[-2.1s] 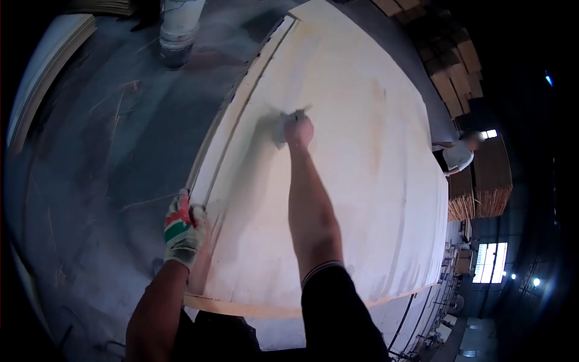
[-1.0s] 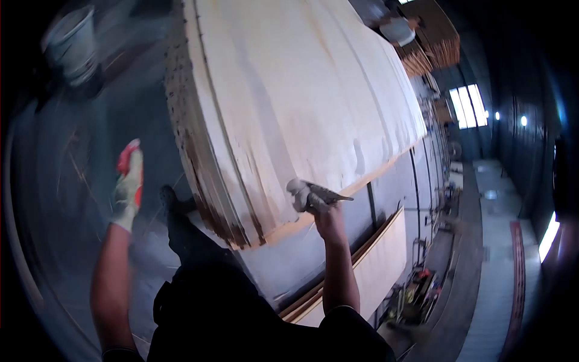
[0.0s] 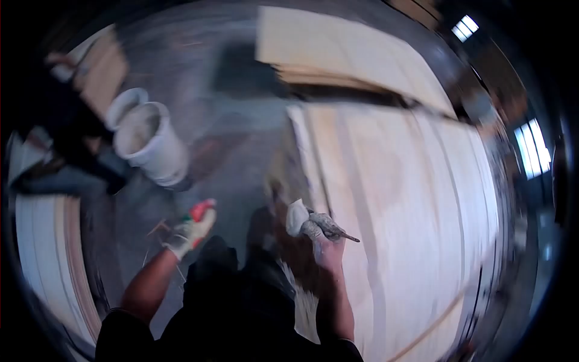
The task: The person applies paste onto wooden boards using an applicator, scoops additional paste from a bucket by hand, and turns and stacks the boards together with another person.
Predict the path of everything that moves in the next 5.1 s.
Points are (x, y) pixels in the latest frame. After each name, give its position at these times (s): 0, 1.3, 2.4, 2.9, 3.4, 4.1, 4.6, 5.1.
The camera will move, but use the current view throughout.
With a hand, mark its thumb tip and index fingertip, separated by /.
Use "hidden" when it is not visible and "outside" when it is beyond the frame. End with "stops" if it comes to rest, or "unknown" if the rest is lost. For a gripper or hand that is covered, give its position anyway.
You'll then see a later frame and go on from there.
putty scraper with paste: (312, 224) (254, 63) (266, 112) (266, 100) (266, 85) (159, 75) (133, 129) (149, 130)
large plywood sheet: (353, 54) (306, 24) (322, 37) (385, 30) (415, 147) (313, 102) (467, 261) (467, 261)
left hand: (208, 214)/(211, 206) (206, 34)/(205, 38) (274, 5)/(271, 10) (333, 6)/(345, 11) (286, 61)/(298, 67) (258, 86)/(264, 92) (155, 93)/(157, 101) (149, 93)/(151, 101)
right hand: (308, 228)/(306, 220) (261, 59)/(260, 58) (263, 110)/(266, 115) (278, 83)/(279, 88) (275, 81)/(277, 80) (160, 77)/(160, 81) (131, 128)/(130, 130) (152, 129)/(155, 130)

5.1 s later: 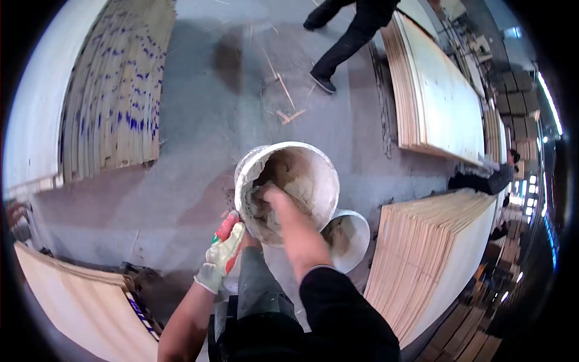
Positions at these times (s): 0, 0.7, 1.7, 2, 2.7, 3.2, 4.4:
putty scraper with paste: (261, 194) (126, 353) outside outside outside (77, 337) (105, 342)
left hand: (240, 229)/(237, 215) outside/(180, 361) outside outside outside/(109, 360) (61, 311)/(59, 313) (64, 324)/(60, 321)
right hand: (254, 192)/(251, 193) (126, 358)/(115, 350) outside outside/(154, 360) outside (78, 339)/(78, 337) (105, 344)/(105, 341)

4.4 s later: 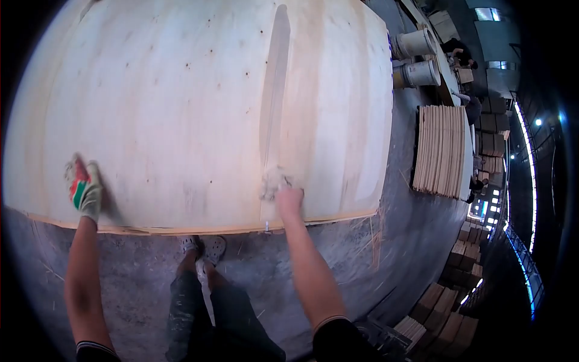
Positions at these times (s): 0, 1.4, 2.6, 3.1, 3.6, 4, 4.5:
putty scraper with paste: (276, 184) (280, 53) (98, 18) (44, 131) (46, 185) (33, 155) (68, 61)
left hand: (90, 165)/(75, 157) (106, 87)/(84, 92) unknown
right hand: (279, 186)/(279, 179) (284, 54)/(285, 53) (99, 19)/(104, 17) (46, 141)/(43, 129) (48, 195)/(49, 182) (32, 165)/(35, 158) (67, 63)/(70, 60)

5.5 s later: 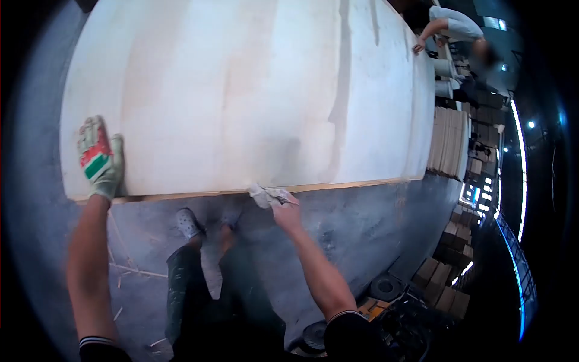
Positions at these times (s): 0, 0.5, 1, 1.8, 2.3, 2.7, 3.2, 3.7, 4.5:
putty scraper with paste: (268, 195) (171, 201) outside (105, 159) (101, 189) (117, 167) hidden hidden hidden
left hand: (113, 136)/(98, 116) (112, 128)/(100, 103) (95, 49)/(84, 53) (36, 132)/(42, 121) (39, 252)/(47, 252) unknown
right hand: (274, 202)/(274, 193) (179, 206)/(175, 195) outside (113, 168)/(112, 158) (102, 199)/(98, 182) (109, 166)/(119, 158) unknown

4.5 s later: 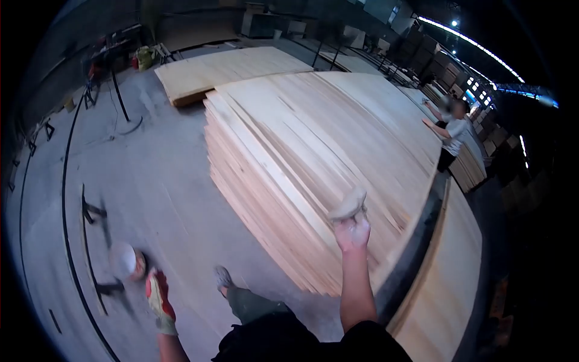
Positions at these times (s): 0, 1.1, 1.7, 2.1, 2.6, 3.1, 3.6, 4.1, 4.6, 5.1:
putty scraper with paste: (350, 206) (257, 72) (274, 65) (285, 57) (355, 105) (341, 111) (307, 86) (302, 72) (298, 85) (324, 56)
left hand: (154, 281)/(158, 274) (168, 69)/(172, 73) (239, 65)/(240, 69) (302, 62)/(305, 66) (318, 74)/(319, 76) (317, 78)/(318, 79) (311, 70)/(312, 74) (305, 71)/(304, 76) (324, 63)/(327, 66) (363, 76)/(366, 77)
right hand: (359, 206)/(357, 192) (257, 71)/(265, 70) (273, 61)/(279, 66) (289, 54)/(293, 60) (356, 103)/(360, 107) (337, 108)/(339, 111) (309, 84)/(308, 88) (302, 70)/(303, 73) (295, 82)/(297, 84) (324, 55)/(325, 58)

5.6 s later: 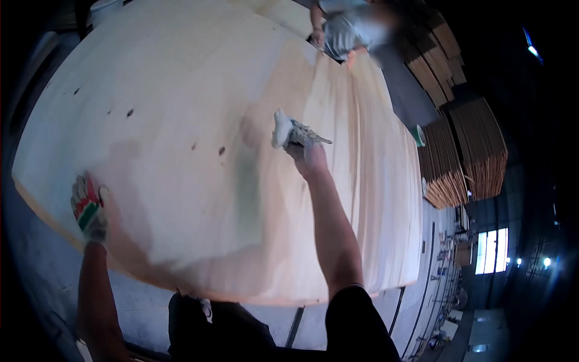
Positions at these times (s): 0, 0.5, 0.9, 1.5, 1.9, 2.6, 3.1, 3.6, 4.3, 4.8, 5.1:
putty scraper with paste: (295, 133) (242, 133) (219, 262) (138, 277) (103, 218) (84, 74) (48, 125) (35, 161) (110, 134) (74, 119) (26, 193)
left hand: (101, 189)/(85, 175) (98, 191)/(82, 175) (92, 207)/(80, 186) (71, 211)/(71, 195) unknown
right hand: (298, 133)/(290, 126) (254, 136)/(249, 131) (225, 259)/(223, 252) (137, 279)/(137, 271) (100, 220)/(103, 211) (83, 72)/(88, 70) (48, 130)/(50, 125) (33, 165)/(37, 157) (113, 127)/(118, 125) (74, 124)/(76, 119) (26, 202)/(27, 188)

